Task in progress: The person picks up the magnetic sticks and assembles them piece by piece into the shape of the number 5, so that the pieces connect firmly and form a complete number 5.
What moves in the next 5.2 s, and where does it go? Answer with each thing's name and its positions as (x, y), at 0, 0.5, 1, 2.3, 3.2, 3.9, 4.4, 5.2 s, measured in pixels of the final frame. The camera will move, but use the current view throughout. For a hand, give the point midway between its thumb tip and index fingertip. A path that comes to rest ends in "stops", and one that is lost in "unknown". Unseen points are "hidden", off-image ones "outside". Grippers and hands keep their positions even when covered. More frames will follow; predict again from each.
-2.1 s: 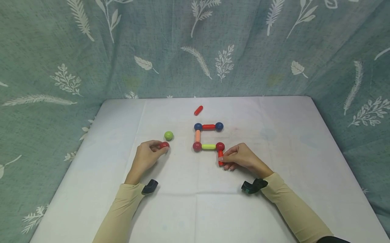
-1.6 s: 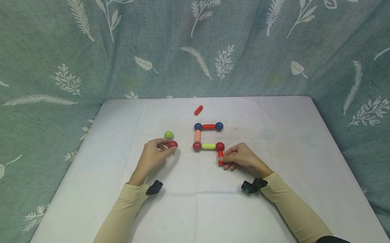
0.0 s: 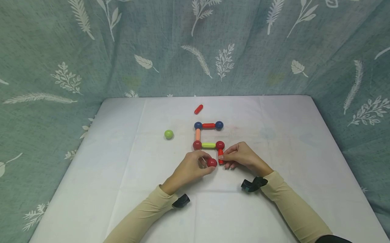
red magnetic ball: (212, 163) (218, 168) stops
left hand: (205, 164) (211, 169) (213, 169) (214, 168) (210, 165) (164, 127) (157, 129) (181, 111)
right hand: (213, 158) (213, 158) (213, 158) (214, 158) (217, 163) (214, 166) stops

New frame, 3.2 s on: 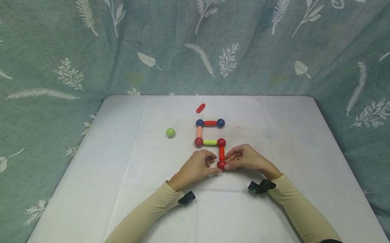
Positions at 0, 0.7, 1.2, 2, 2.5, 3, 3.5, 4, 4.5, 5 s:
red magnetic stick: (200, 108) (200, 108) (200, 108) (200, 108) (201, 108) (201, 108) (201, 108) (199, 109) (197, 113) (201, 125)
left hand: (211, 165) (166, 126) (159, 127) (183, 110) (190, 110) (191, 111) (191, 112) (190, 112) (186, 116) (190, 129)

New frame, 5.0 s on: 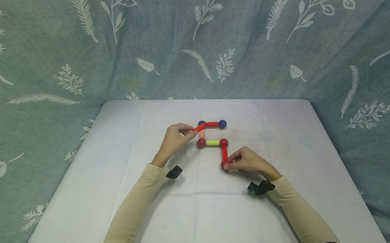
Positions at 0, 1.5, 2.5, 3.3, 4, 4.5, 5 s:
red magnetic stick: (199, 128) (211, 155) (214, 161) stops
left hand: (188, 132) (199, 156) (202, 163) (203, 164) (197, 155) (169, 127) (161, 129)

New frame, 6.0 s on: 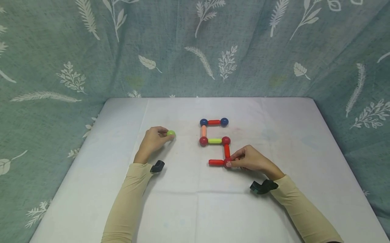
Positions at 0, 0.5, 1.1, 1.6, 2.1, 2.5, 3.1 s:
green magnetic ball: (171, 134) (177, 135) (183, 138) (189, 145) (196, 152) (199, 158) (203, 161)
left hand: (164, 134) (169, 134) (177, 138) (183, 146) (189, 154) (193, 159) (196, 162)

